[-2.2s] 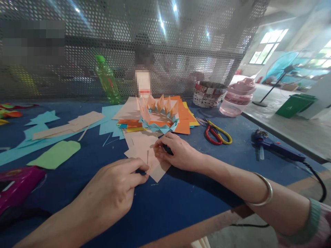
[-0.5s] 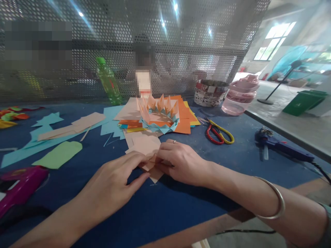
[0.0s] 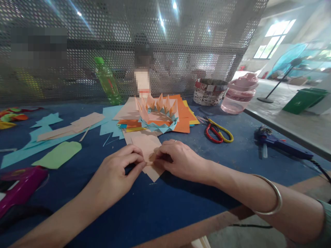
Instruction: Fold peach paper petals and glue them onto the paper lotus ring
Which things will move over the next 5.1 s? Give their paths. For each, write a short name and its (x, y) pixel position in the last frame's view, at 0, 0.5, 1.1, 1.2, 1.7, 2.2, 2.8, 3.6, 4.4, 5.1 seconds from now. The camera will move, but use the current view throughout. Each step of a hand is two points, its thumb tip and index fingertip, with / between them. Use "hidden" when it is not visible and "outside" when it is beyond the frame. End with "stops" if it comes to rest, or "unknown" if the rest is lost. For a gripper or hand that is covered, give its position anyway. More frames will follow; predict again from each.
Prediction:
left hand: (146, 161)/(144, 168) (148, 158)/(142, 168) (148, 159)/(142, 169) (148, 160)/(141, 168) (148, 158)/(141, 168) (147, 158)/(141, 163) (140, 160)/(146, 160) (129, 178)/(148, 167) (130, 177)/(144, 173) (131, 173)/(146, 172)
right hand: (162, 161)/(160, 163) (160, 159)/(162, 162) (160, 156)/(162, 161) (159, 157)/(162, 160) (160, 158)/(162, 160) (162, 159)/(161, 155) (165, 158)/(161, 155) (160, 160)/(161, 155) (158, 149)/(156, 151) (160, 163)/(152, 166)

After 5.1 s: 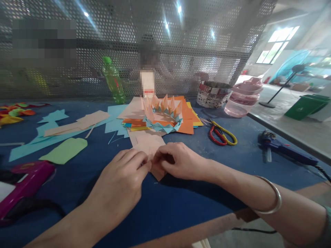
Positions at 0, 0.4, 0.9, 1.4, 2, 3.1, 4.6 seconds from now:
folded peach paper petal: (155, 161) (157, 164) (160, 168) (161, 169) (162, 170) (161, 171) (160, 168)
left hand: (136, 171)/(151, 170) (136, 172)/(153, 168) (143, 178)/(163, 178) (140, 184)/(165, 180) (145, 186)/(161, 192) (147, 180)/(169, 184) (144, 180)/(166, 187)
right hand: (165, 163)/(157, 165) (166, 166)/(159, 169) (165, 170)/(160, 173) (167, 175)/(164, 173) (162, 168)/(163, 166) (163, 169)/(163, 167) (163, 163)/(164, 163)

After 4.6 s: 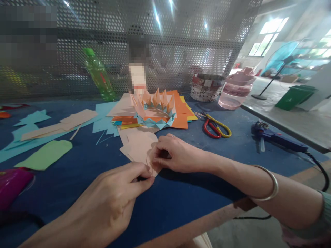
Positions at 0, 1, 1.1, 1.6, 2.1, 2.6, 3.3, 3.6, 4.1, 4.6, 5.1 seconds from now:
folded peach paper petal: (152, 166) (154, 164) (154, 164) (154, 164) (154, 160) (151, 161) (147, 172) (139, 150) (138, 146) (134, 150) (130, 153)
blue hot glue gun: (274, 137) (274, 137) (274, 137) (274, 137) (274, 137) (274, 137) (274, 137) (274, 137) (274, 137) (274, 137) (265, 132)
left hand: (134, 181)/(159, 185) (134, 184)/(157, 182) (134, 185)/(157, 183) (136, 184)/(158, 182) (136, 187)/(156, 194) (137, 161)/(146, 164) (151, 164)/(159, 166) (143, 156)/(143, 158) (140, 149)/(139, 157) (137, 148)/(134, 150) (131, 150)/(127, 149)
right hand: (156, 161)/(157, 161) (156, 158)/(155, 155) (159, 157)/(154, 154) (153, 167)/(153, 153) (154, 163)/(151, 146) (152, 165)/(152, 150) (150, 168)/(154, 172) (151, 156)/(145, 136) (143, 161)/(149, 166) (149, 155)/(150, 156) (272, 135)/(263, 128)

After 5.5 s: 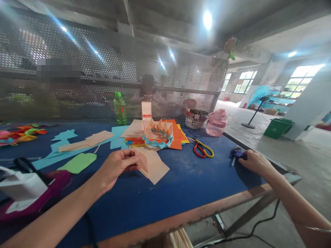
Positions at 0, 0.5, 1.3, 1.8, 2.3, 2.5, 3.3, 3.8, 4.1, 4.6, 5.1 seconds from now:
folded peach paper petal: (141, 161) (141, 160) (131, 152) (135, 153) (135, 153) (135, 153) (134, 153) (131, 150) (129, 150) (128, 149) (125, 146)
blue hot glue gun: (240, 154) (241, 154) (157, 154) (157, 163) (157, 164) (157, 164) (157, 165) (157, 165) (157, 165) (157, 166) (181, 160)
left hand: (144, 158)/(141, 159) (143, 157)/(140, 158) (134, 147)/(131, 152) (136, 149)/(135, 153) (138, 149)/(136, 154) (138, 150)/(136, 154) (137, 149)/(136, 153) (135, 146)/(134, 150) (133, 144)/(131, 149) (129, 143)/(129, 146) (125, 141)/(125, 142)
right hand: (239, 157)/(241, 156) (240, 157)/(243, 155) (153, 160)/(159, 163) (157, 168)/(162, 169) (157, 169)/(162, 171) (157, 169)/(162, 171) (158, 170)/(162, 171) (158, 170)/(163, 171) (158, 170)/(164, 171) (158, 171)/(164, 172) (186, 163)/(184, 156)

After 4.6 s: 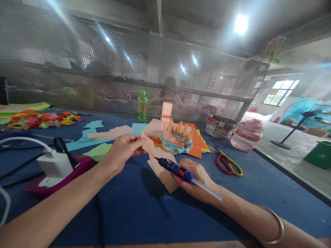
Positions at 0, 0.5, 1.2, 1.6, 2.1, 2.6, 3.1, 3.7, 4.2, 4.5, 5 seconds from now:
folded peach paper petal: (148, 145) (146, 142) (146, 142) (146, 143) (133, 126) (160, 143) (164, 161) (169, 171) (168, 171) (169, 174) (168, 174)
peach and blue paper lotus ring: (176, 138) (176, 138) (176, 138) (176, 138) (165, 133) (156, 171) (164, 155) (159, 158) stops
blue hot glue gun: (176, 171) (204, 170) (254, 178) (282, 183) stops
left hand: (150, 139)/(149, 142) (147, 137)/(146, 137) (148, 137)/(147, 139) (147, 137)/(146, 139) (133, 122)/(132, 125) (157, 144)/(163, 145) (163, 162)/(166, 163) (171, 168)/(170, 173) (170, 169)/(172, 174) (169, 172)/(170, 176) (172, 173)/(168, 180)
right hand: (176, 176)/(182, 180) (208, 174)/(207, 166) unknown

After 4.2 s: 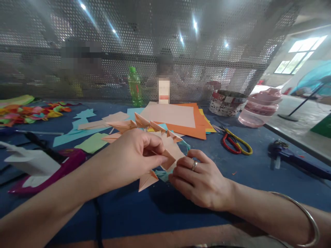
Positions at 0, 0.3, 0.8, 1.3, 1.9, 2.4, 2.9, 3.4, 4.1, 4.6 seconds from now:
peach and blue paper lotus ring: (150, 148) (150, 147) (151, 147) (151, 144) (160, 142) (161, 142) (160, 143) (158, 143) (160, 146) (161, 147)
left hand: (167, 157)/(171, 162) (167, 160)/(169, 164) (171, 162)/(167, 169) (171, 161)/(168, 167) (172, 162)/(170, 166) (173, 164)/(167, 170) (174, 166)/(168, 170) (171, 165)/(173, 166) (161, 165)/(167, 149) (164, 160)/(168, 162)
right hand: (174, 177)/(179, 184) (174, 177)/(179, 184) (175, 175)/(179, 182) (171, 172)/(178, 171) (168, 172)/(177, 168) (169, 172)/(176, 168) (169, 172)/(176, 168) (170, 171)/(172, 169) (170, 169)/(177, 170) (169, 172)/(171, 163)

